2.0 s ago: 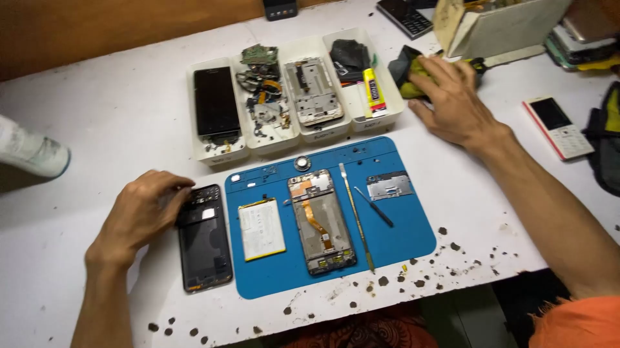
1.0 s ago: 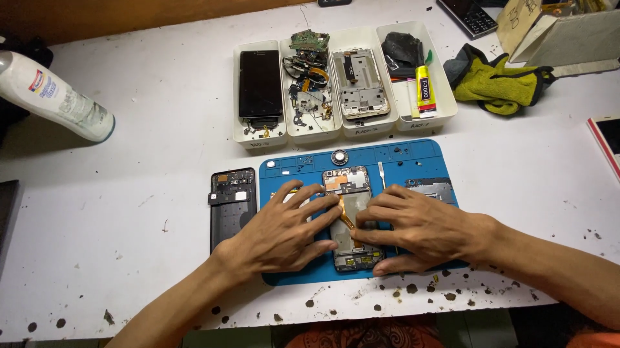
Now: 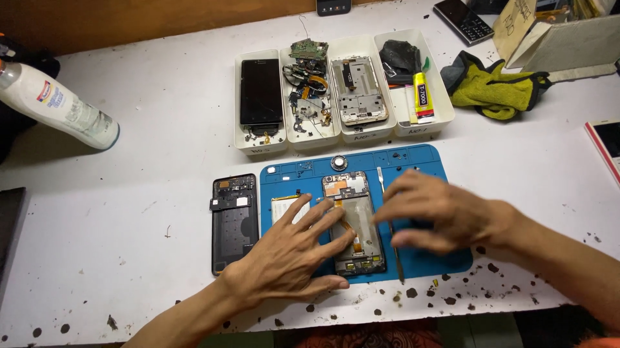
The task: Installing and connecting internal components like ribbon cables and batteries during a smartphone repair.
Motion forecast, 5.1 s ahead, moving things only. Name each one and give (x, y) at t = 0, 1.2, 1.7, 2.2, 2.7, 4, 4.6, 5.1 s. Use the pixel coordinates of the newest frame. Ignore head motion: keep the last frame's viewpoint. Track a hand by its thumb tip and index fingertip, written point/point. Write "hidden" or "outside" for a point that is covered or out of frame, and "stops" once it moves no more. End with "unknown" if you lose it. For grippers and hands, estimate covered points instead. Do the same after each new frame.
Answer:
left hand: (348, 286)/(355, 231) (349, 297)/(360, 251) stops
right hand: (394, 243)/(375, 227) (429, 148)/(423, 140) (440, 141)/(440, 143) (446, 143)/(452, 153) (445, 146)/(446, 148) unknown

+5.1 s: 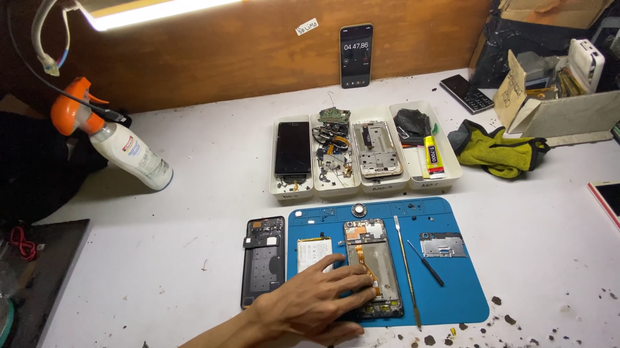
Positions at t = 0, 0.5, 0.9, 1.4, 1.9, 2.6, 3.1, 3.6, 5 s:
long orange ribbon cable: hidden hidden (423, 232) (399, 231) (397, 244) (403, 239) (408, 238) (406, 234) (393, 269)
left hand: (361, 331)/(377, 292) (363, 327)/(377, 292) (369, 324)/(379, 292) (368, 318)/(379, 287) (372, 321)/(379, 292) (370, 322)/(381, 295) (369, 321)/(379, 293) stops

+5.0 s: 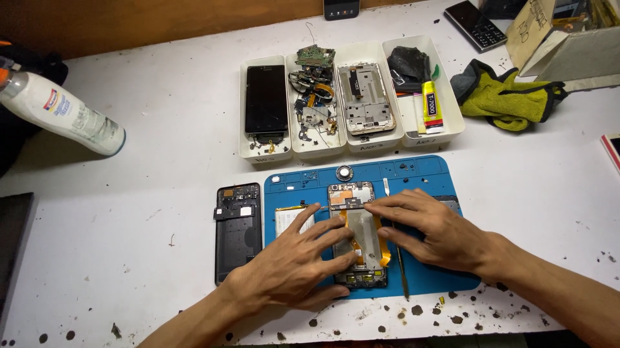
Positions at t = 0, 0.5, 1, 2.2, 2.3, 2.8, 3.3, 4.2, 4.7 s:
left hand: (349, 293)/(357, 255) (349, 290)/(357, 253) (349, 290)/(369, 260) (350, 286)/(377, 268) (351, 288)/(376, 268) (351, 288)/(375, 266) (351, 288)/(377, 265) (348, 287)/(372, 262) (348, 265)/(349, 245)
right hand: (385, 234)/(366, 206) (375, 242)/(368, 210) (374, 237)/(366, 210) (369, 214)/(362, 205) (370, 212)/(363, 204) (374, 209)/(366, 198) (368, 209)/(362, 202) (387, 218)/(372, 214) (390, 222)/(380, 218)

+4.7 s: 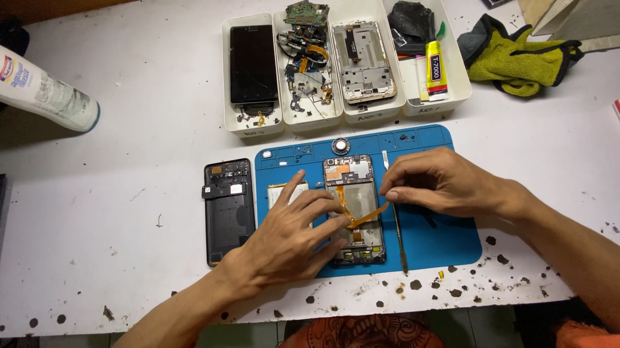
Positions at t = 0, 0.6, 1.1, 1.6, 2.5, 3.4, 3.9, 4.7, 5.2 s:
long orange ribbon cable: (371, 215) (378, 203) (369, 207) (365, 206) (370, 209) (366, 213) stops
left hand: (346, 242)/(347, 222) (330, 192)/(332, 187) (349, 179)/(356, 166) (364, 183)/(363, 170) (349, 250)/(348, 227) (354, 269)/(365, 229) (355, 273)/(367, 233) (357, 270)/(368, 230) (358, 269)/(368, 228)
right hand: (391, 197)/(380, 193) (393, 207)/(383, 209) (380, 234)/(371, 234) (365, 243)/(363, 229) (377, 239)/(368, 238) (369, 191)/(362, 180) (369, 189)/(361, 176) (370, 184)/(364, 172) (368, 183)/(367, 177)

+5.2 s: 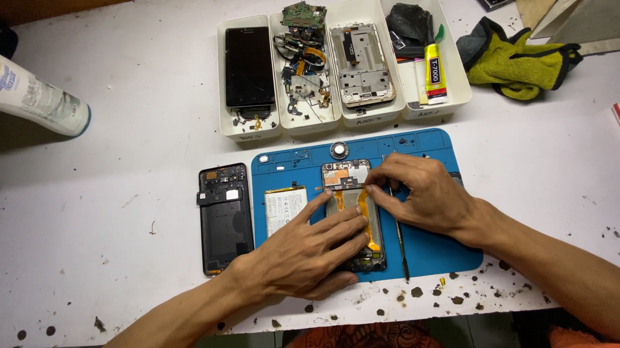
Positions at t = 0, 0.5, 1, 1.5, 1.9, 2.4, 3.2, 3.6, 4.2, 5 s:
long orange ribbon cable: (366, 220) (366, 220) (367, 219) (367, 220) (365, 220) (366, 220) (366, 219) (370, 206) (370, 197) (367, 195)
left hand: (359, 278)/(369, 236) (359, 277)/(370, 236) (360, 278)/(371, 235) (360, 278)/(371, 234) (359, 277)/(370, 235) (358, 278)/(370, 235) (358, 280)/(369, 236) (344, 222)/(351, 182) (344, 209)/(351, 179) (344, 209)/(354, 185)
right hand: (368, 189)/(367, 182) (368, 188)/(367, 180) (368, 188)/(367, 180) (371, 193)/(366, 185) (380, 198)/(368, 192) (373, 196)/(366, 185) (372, 197)/(367, 186) (374, 197)/(366, 187) (375, 190)/(366, 188) (381, 190)/(371, 190)

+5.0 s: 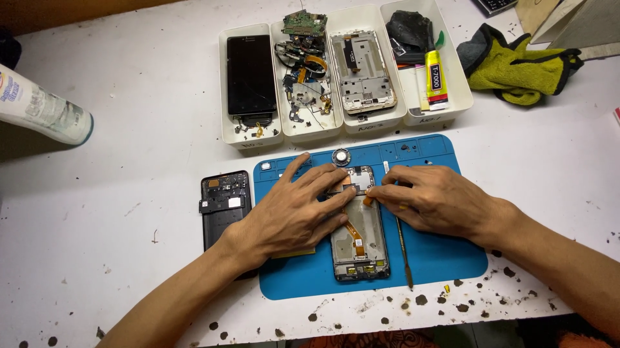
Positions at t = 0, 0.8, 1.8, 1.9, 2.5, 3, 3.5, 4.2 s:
long orange ribbon cable: (370, 201) (382, 196) (371, 208) (370, 227) stops
left hand: (347, 216)/(357, 192) (352, 216)/(359, 191) (351, 215)/(366, 191) (351, 215)/(366, 191) (350, 215)/(367, 191) (350, 216)/(366, 200) (353, 216)/(373, 192) (354, 216)/(372, 191)
right hand: (384, 196)/(374, 196) (387, 195)/(370, 193) (387, 216)/(371, 211) (389, 223)/(372, 221) (388, 230)/(372, 231) (387, 245)/(375, 244) (376, 257)/(374, 250) (374, 258)/(371, 247)

